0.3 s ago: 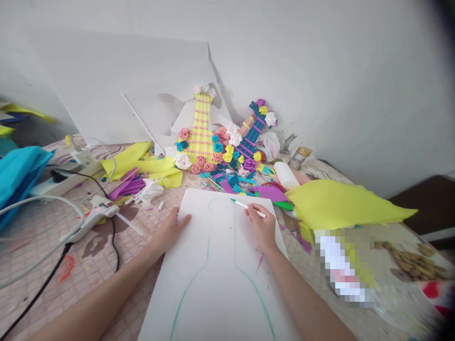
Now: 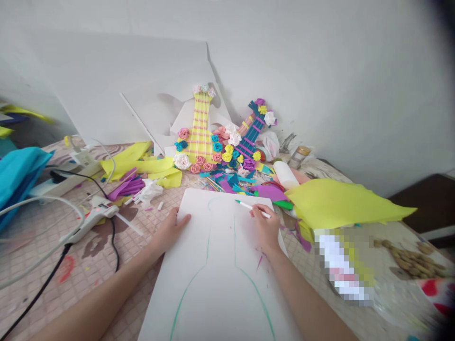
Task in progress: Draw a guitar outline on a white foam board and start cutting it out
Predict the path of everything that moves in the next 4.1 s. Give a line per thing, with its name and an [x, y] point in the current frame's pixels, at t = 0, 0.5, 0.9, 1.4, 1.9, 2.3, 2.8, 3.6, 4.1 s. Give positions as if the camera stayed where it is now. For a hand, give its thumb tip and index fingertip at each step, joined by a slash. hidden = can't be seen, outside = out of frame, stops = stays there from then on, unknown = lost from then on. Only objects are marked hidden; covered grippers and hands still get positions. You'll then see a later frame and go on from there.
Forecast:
white marker with green tip: [252, 208] [262, 210] [257, 208] [258, 210] [259, 212] [257, 210] [262, 215] [257, 221] [259, 211]
right hand: [254, 207]/[253, 209] [262, 208]/[261, 208] [257, 208]/[255, 208] [258, 209]/[256, 209] [258, 211]/[256, 212] [256, 209]/[254, 208] [261, 214]/[259, 214] [257, 220]/[255, 222] [260, 210]/[258, 211]

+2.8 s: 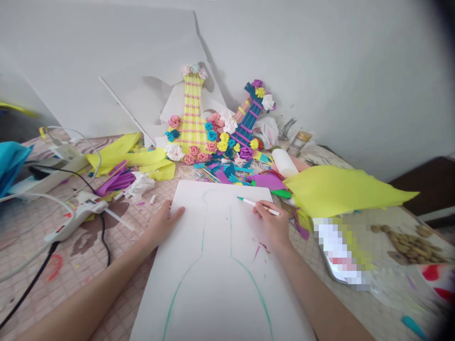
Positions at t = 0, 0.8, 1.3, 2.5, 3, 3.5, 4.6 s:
white marker with green tip: [258, 206] [253, 212] [256, 201] [260, 210] [260, 209] [263, 208] [236, 199]
right hand: [258, 205]/[255, 205] [254, 211]/[251, 213] [256, 201]/[254, 201] [259, 209]/[257, 212] [259, 208]/[257, 209] [262, 206]/[262, 207] [240, 200]/[239, 199]

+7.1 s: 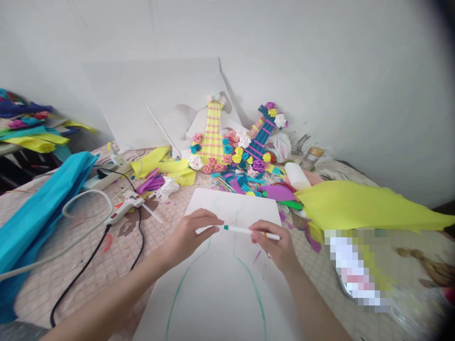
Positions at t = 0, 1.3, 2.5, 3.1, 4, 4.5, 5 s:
white marker with green tip: [249, 231] [150, 177] [161, 184] stops
crumpled white tissue: [168, 188] [168, 188] [238, 226] [241, 241] [272, 210] [231, 198] [230, 199]
left hand: [218, 230]/[225, 227] [164, 184]/[161, 183] [231, 227]/[227, 221] [235, 235]/[233, 231] [214, 218]/[214, 217] [196, 209]/[192, 194] [195, 210]/[193, 197]
right hand: [254, 233]/[250, 233] [269, 217]/[265, 213] [249, 224]/[249, 218] [249, 240]/[243, 238] [270, 206]/[267, 202] [231, 198]/[225, 200] [231, 199]/[227, 204]

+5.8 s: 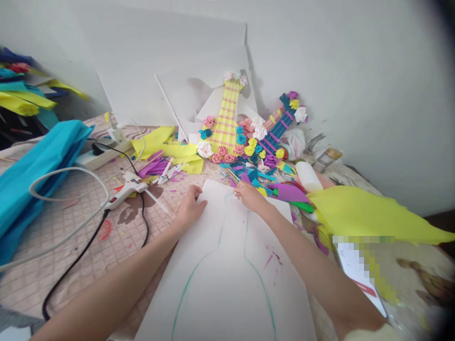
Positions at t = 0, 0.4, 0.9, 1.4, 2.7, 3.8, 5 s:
crumpled white tissue: [235, 192] [235, 193] [233, 196] [239, 192] [230, 195] [227, 196] [226, 199]
right hand: [240, 194]/[237, 198] [239, 194]/[235, 198] [235, 194]/[231, 198] [239, 195]/[236, 199] [237, 195]/[229, 194] [234, 197]/[225, 199] [234, 200]/[227, 206]

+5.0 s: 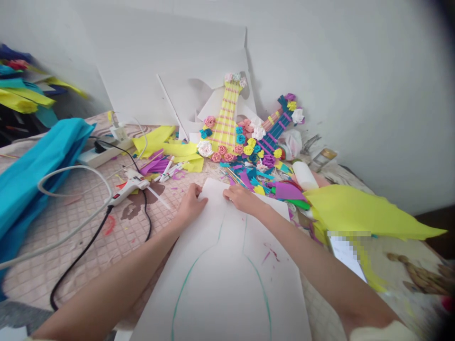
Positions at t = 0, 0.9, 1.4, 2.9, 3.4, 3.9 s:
crumpled white tissue: [227, 196] [258, 194] [253, 202] [255, 205] [254, 204] [260, 198]
right hand: [234, 197]/[227, 203] [265, 199]/[258, 201] [263, 204]/[253, 207] [263, 207]/[255, 210] [262, 209]/[253, 212] [265, 200]/[259, 201]

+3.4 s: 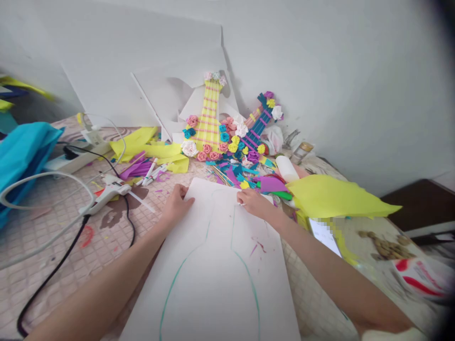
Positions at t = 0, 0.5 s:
right hand: [248, 204]/[239, 207] [250, 195]/[244, 196]

